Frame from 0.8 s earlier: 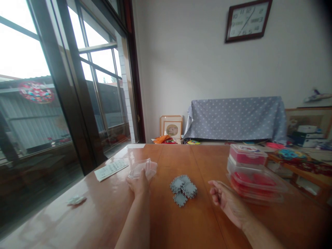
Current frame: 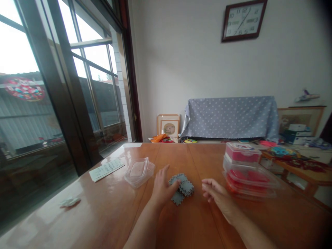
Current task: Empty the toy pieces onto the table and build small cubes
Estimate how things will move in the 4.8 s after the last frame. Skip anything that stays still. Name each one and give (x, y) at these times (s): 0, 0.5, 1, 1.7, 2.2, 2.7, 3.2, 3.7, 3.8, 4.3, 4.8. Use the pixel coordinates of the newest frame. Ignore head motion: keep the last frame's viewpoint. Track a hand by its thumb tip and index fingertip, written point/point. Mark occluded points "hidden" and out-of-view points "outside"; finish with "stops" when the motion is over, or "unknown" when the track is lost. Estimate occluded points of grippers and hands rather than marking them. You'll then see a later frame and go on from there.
left hand: (177, 183)/(170, 167) (183, 190)/(185, 183) (169, 173)/(171, 178) (166, 180)/(164, 173) (173, 188)/(173, 180) (175, 188)/(174, 182) (177, 188)/(173, 184) (168, 186)/(171, 175) (171, 185)/(173, 176) (178, 187)/(176, 184) (173, 182)/(175, 178)
right hand: (205, 186)/(203, 183) (194, 196)/(190, 178) (193, 180)/(193, 176) (186, 185)/(183, 170) (178, 183)/(176, 177) (178, 177)/(179, 177) (187, 172)/(194, 182) (195, 177)/(198, 172) (192, 183)/(195, 172) (193, 187)/(189, 177) (198, 174)/(197, 173)

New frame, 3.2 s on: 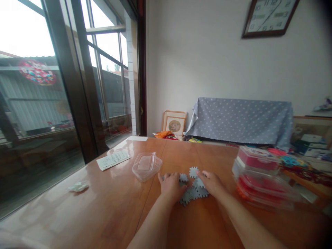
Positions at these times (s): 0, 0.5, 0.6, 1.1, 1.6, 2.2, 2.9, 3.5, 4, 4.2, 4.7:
clear plastic container: (265, 192) (265, 192) (265, 192) (265, 192) (265, 192) (265, 192) (265, 192) (266, 187) (266, 186) (266, 184) (260, 178)
clear plastic lid: (267, 185) (267, 185) (267, 185) (267, 185) (267, 185) (267, 185) (267, 185) (266, 181) (266, 180) (267, 179) (259, 171)
red toy pieces: (261, 188) (261, 188) (261, 188) (261, 188) (261, 188) (261, 188) (261, 188) (261, 182) (260, 182) (260, 181) (256, 175)
left hand: (185, 186)/(181, 181) (176, 183)/(179, 172) (179, 183)/(181, 174) (187, 185)/(184, 182) (183, 180)/(183, 175) (192, 183)/(192, 179) (202, 200)/(193, 176) (230, 170)/(224, 175) (251, 177)/(249, 182) (249, 179)/(249, 182) (240, 172)/(239, 178)
right hand: (197, 172)/(203, 182) (205, 178)/(207, 173) (201, 183)/(204, 172) (202, 187)/(198, 177) (208, 174)/(207, 173) (211, 172)/(208, 171) (251, 179)/(248, 188) (280, 189)/(272, 196) (291, 191)/(281, 194) (290, 189)/(279, 191) (302, 188)/(281, 189)

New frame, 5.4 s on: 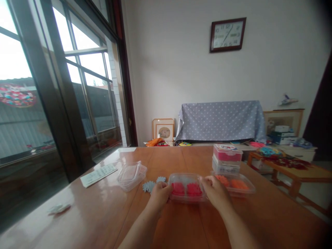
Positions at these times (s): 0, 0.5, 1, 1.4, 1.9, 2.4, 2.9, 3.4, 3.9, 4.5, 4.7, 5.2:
clear plastic container: (187, 192) (189, 194) (189, 194) (189, 197) (189, 197) (189, 197) (188, 196) (184, 174) (178, 173) (183, 168) (180, 175) (177, 178)
clear plastic lid: (187, 184) (189, 186) (187, 184) (177, 172) (126, 170) (126, 173) stops
red toy pieces: (186, 190) (189, 194) (189, 194) (189, 196) (189, 196) (189, 196) (188, 195) (184, 174) (177, 186) (178, 190) stops
left hand: (174, 189)/(172, 193) (173, 190)/(171, 190) (174, 187)/(173, 187) (162, 177)/(160, 180) (122, 176)/(121, 174) (125, 182)/(126, 175) (169, 188)/(168, 189) (169, 188)/(169, 187) (173, 199)/(175, 193) (170, 195)/(171, 193) (164, 184)/(161, 182) (159, 179)/(159, 184)
right hand: (203, 178)/(205, 183) (203, 181)/(202, 185) (204, 177)/(203, 179) (205, 175)/(204, 174) (205, 177)/(204, 180) unknown

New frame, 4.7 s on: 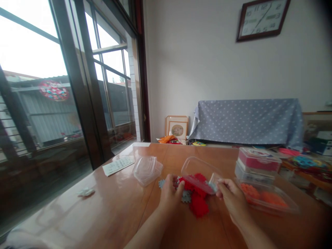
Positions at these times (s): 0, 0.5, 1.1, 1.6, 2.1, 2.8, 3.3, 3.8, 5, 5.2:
gray toy pieces: (184, 196) (184, 196) (184, 196) (184, 196) (184, 196) (167, 184) (188, 185) (184, 185) (181, 190) (180, 191)
clear plastic container: (200, 176) (197, 180) (147, 157) (134, 160) (135, 158) (140, 158) stops
left hand: (182, 184)/(179, 182) (179, 179)/(177, 184) (142, 162)/(141, 167) (136, 165)/(134, 171) (137, 167)/(136, 173) (189, 194)/(191, 180) (181, 179)/(183, 177) (178, 175)/(177, 172) (176, 183)/(174, 177) (181, 188)/(178, 180)
right hand: (217, 181)/(218, 185) (216, 182)/(215, 187) (215, 182)/(211, 185) (215, 183)/(212, 185) (210, 186)/(208, 185) (204, 198)/(200, 183) (213, 182)/(212, 185) (214, 183)/(215, 175) (207, 194)/(206, 184) (201, 197)/(197, 186)

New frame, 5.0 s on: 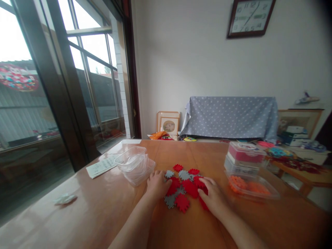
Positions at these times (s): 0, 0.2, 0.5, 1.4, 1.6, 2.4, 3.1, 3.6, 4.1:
gray toy pieces: (176, 189) (177, 190) (175, 191) (174, 190) (176, 192) (182, 184) (177, 189) (176, 190) (175, 191)
red toy pieces: (188, 188) (185, 189) (188, 201) (189, 203) (189, 203) (190, 201) (191, 195) (190, 195) (186, 196)
left hand: (170, 181)/(167, 175) (175, 185)/(172, 178) (168, 183)/(171, 174) (172, 181)/(170, 176) (173, 178)/(171, 177) (184, 196)/(183, 183) (170, 176)/(170, 176) (172, 174)/(171, 170) (170, 170)/(171, 178)
right hand: (201, 189)/(199, 179) (195, 193)/(191, 182) (195, 187)/(190, 179) (183, 177)/(181, 171) (183, 174)/(181, 167) (197, 204)/(195, 183) (197, 182)/(197, 170) (192, 174)/(190, 168) (186, 221)/(187, 186)

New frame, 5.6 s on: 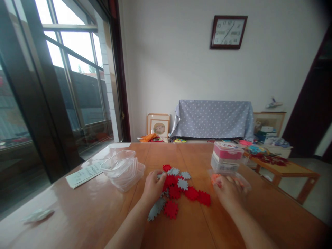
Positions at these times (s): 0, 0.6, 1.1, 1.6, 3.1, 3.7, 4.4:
gray toy pieces: (170, 187) (176, 180) (172, 195) stops
clear container with orange pieces: (229, 183) (209, 182) (208, 184) (212, 187) (207, 188) (207, 184) (207, 183)
clear plastic lid: (230, 178) (209, 177) (209, 179) (212, 179) (158, 159) (156, 160) (159, 161)
left hand: (165, 174)/(163, 174) (178, 186)/(179, 186) (184, 188)/(185, 182) (208, 196)/(202, 182) (152, 165)/(154, 163) (154, 169)/(154, 165) (172, 169)/(170, 173)
right hand: (217, 184)/(218, 184) (196, 184)/(196, 184) (224, 176)/(229, 174) (223, 177)/(224, 177) (212, 181)/(209, 177) (212, 178)/(209, 176) (214, 176)/(211, 176)

